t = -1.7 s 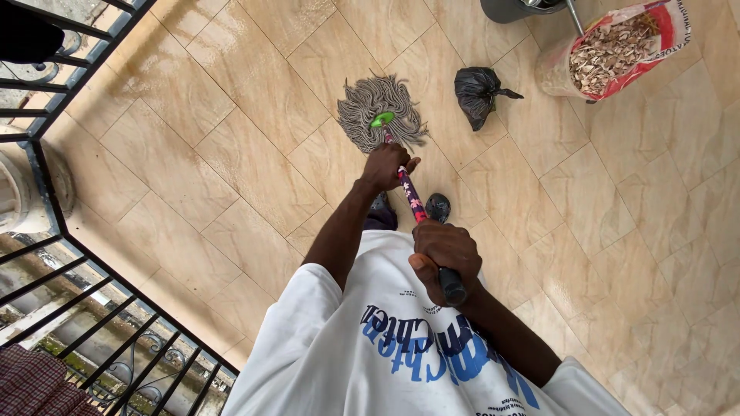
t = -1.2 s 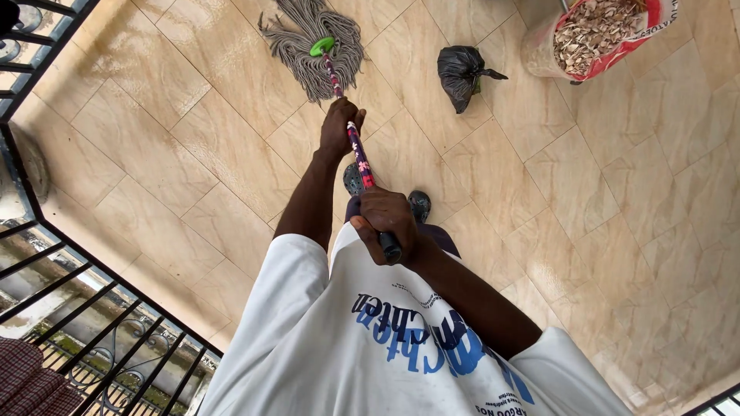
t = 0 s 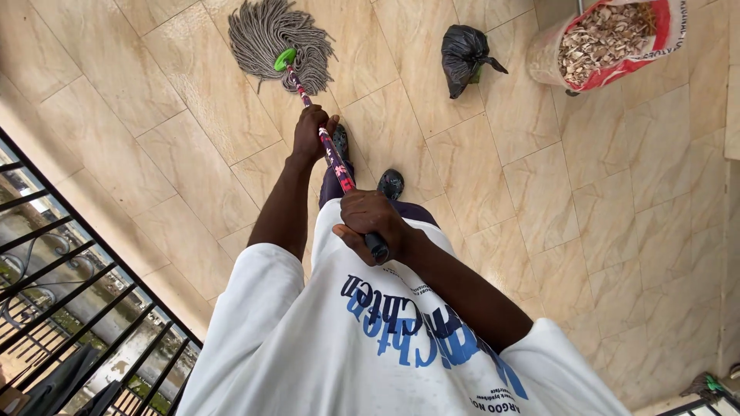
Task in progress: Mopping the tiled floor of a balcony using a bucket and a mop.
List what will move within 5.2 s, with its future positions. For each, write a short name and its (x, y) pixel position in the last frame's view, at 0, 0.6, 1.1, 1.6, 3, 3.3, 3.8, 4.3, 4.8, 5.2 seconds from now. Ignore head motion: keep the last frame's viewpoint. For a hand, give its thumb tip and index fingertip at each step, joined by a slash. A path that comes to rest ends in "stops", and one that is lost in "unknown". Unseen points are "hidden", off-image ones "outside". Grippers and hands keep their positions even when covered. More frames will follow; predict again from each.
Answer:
string mop with purple floral handle: (327, 141) (415, 182) (271, 224) (220, 248) (246, 269) (304, 246) (401, 209) (412, 251) (382, 214) (430, 232)
left hand: (337, 117)/(325, 129) (433, 161)/(414, 164) (299, 181)/(290, 196) (245, 204)/(242, 218) (264, 225)/(263, 234) (325, 197)/(322, 204) (422, 176)/(407, 177) (428, 203)/(406, 216) (397, 174)/(382, 182) (441, 192)/(420, 203)
right hand: (339, 226)/(367, 234) (421, 265)/(437, 276) (248, 322)/(270, 317) (209, 332)/(236, 329) (255, 353)/(276, 347) (297, 348)/(320, 353) (391, 308)/(419, 312) (417, 377)/(439, 350) (375, 328)/(399, 323) (446, 321)/(461, 338)

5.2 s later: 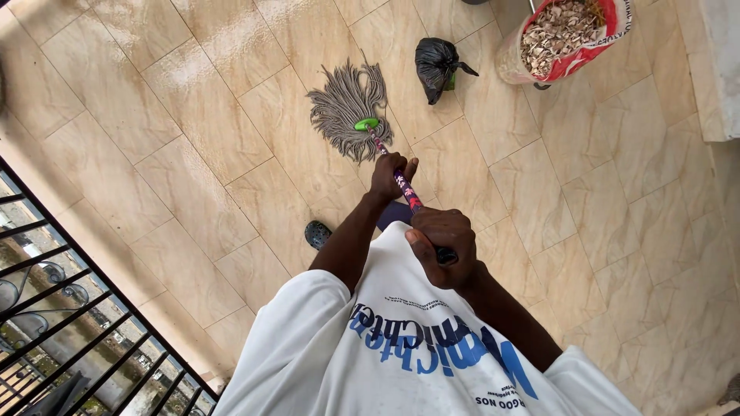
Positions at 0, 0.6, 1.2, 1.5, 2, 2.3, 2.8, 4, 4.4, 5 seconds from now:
string mop with purple floral handle: (402, 183) (405, 134) (406, 162) (357, 127) (348, 181) (296, 139) (296, 197) (176, 234) (158, 251) (124, 266)
left hand: (417, 160)/(398, 175) (409, 116)/(394, 128) (411, 145)/(400, 155) (366, 110)/(357, 124) (359, 159)/(352, 175) (308, 117)/(303, 130) (327, 175)/(322, 187) (213, 192)/(215, 207) (206, 200)/(206, 220) (161, 213)/(170, 226)
right hand: (412, 233)/(430, 252) (426, 185)/(439, 200) (432, 224)/(452, 236) (375, 175)/(395, 189) (357, 250)/(389, 246) (305, 207)/(335, 204) (268, 244)/(296, 245) (140, 335)/(164, 329) (103, 340)/(131, 343) (62, 359)/(89, 357)

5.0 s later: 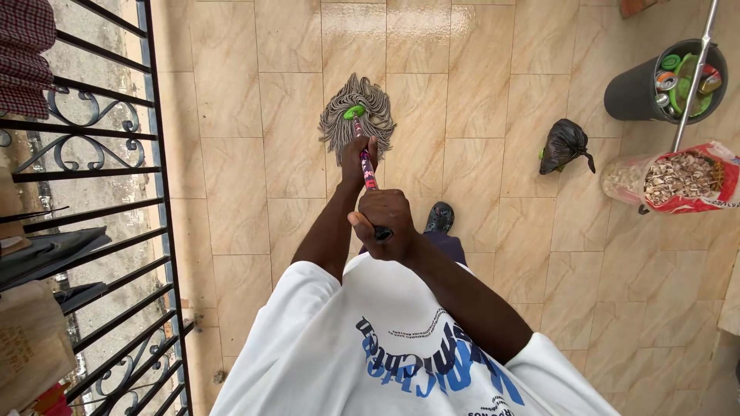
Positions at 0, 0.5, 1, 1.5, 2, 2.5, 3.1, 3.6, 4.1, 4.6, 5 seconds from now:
string mop with purple floral handle: (367, 164) (377, 209) (379, 184) (388, 243) (433, 215) (447, 262) (469, 248) (407, 281) (525, 283) (540, 287) (436, 282)
left hand: (375, 136)/(368, 152) (383, 187)/(375, 202) (389, 157)/(380, 161) (389, 214)/(381, 230) (433, 181)/(422, 194) (428, 228)/(425, 243) (465, 212)/(452, 223) (404, 246)/(392, 257) (516, 250)/(507, 257) (523, 257)/(505, 265) (417, 248)/(406, 261)
right hand: (352, 216)/(373, 228) (389, 232)/(405, 249) (370, 263)/(394, 267) (414, 294)/(436, 300) (464, 305)/(489, 306) (521, 317)/(542, 308) (506, 333)/(526, 338) (448, 369)/(468, 372) (542, 362)/(562, 378) (591, 375)/(607, 391) (497, 362)/(512, 368)

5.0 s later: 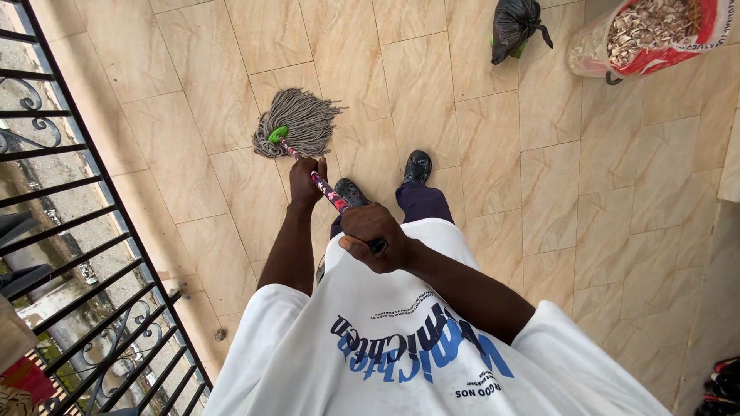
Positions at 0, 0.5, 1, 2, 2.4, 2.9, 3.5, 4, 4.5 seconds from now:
string mop with purple floral handle: (319, 181) (406, 142) (488, 88) (429, 22) (474, 69) (445, 17) (304, 71) (391, 87) (420, 96)
left hand: (324, 158)/(315, 175) (409, 116)/(403, 130) (484, 85)/(471, 85) (430, 42)/(416, 29) (480, 88)/(460, 96) (451, 34)/(430, 44) (319, 72)/(308, 83) (403, 71)/(397, 85) (430, 81)/(413, 101)
right hand: (347, 242)/(371, 247) (407, 227)/(437, 237) (508, 171)/(535, 185) (448, 72)/(466, 94) (491, 85)/(512, 111) (455, 37)/(473, 63) (324, 99)/(354, 103) (396, 154)/(424, 161) (433, 140)/(452, 155)

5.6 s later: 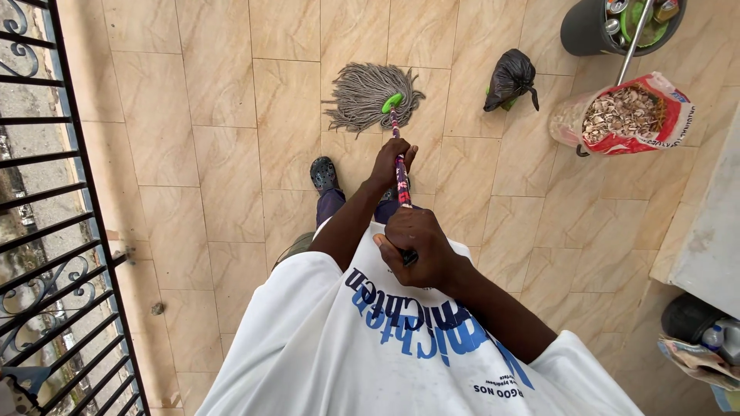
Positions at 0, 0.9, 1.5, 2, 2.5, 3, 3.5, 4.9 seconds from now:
string mop with purple floral handle: (400, 168) (291, 185) (359, 190) (453, 193) (375, 187) (349, 187) (441, 199) (257, 157)
left hand: (416, 147)/(408, 155) (310, 159)/(300, 170) (372, 163)/(364, 163) (458, 175)/(446, 175) (376, 166)/(365, 174) (353, 160)/(345, 165) (450, 179)/(442, 181) (284, 141)/(278, 146)
right hand: (378, 242)/(404, 254) (278, 258)/(308, 260) (349, 272)/(373, 279) (453, 254)/(470, 268) (400, 262)/(417, 267) (367, 247)/(386, 259) (416, 262)/(433, 279) (206, 182)/(232, 185)

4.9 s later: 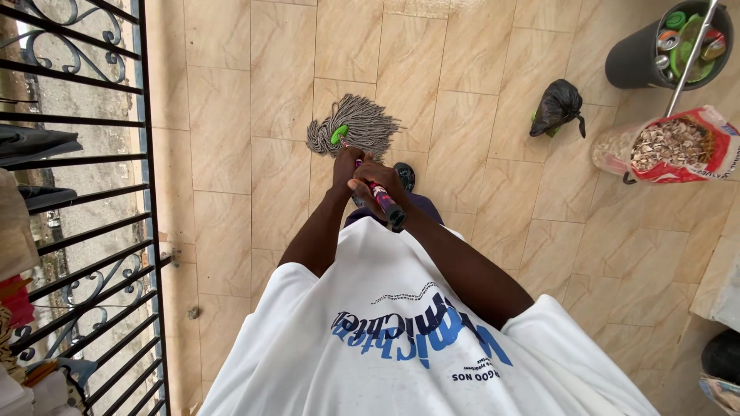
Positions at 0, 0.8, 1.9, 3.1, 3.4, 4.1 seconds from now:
string mop with purple floral handle: (362, 168) (429, 103) (411, 328) outside outside outside
left hand: (371, 155)/(363, 160) (438, 113)/(425, 92) (391, 294)/(391, 290) outside outside (337, 401)/(340, 395)
right hand: (349, 184)/(362, 189) (403, 121)/(410, 114) (418, 322)/(390, 320) outside outside outside

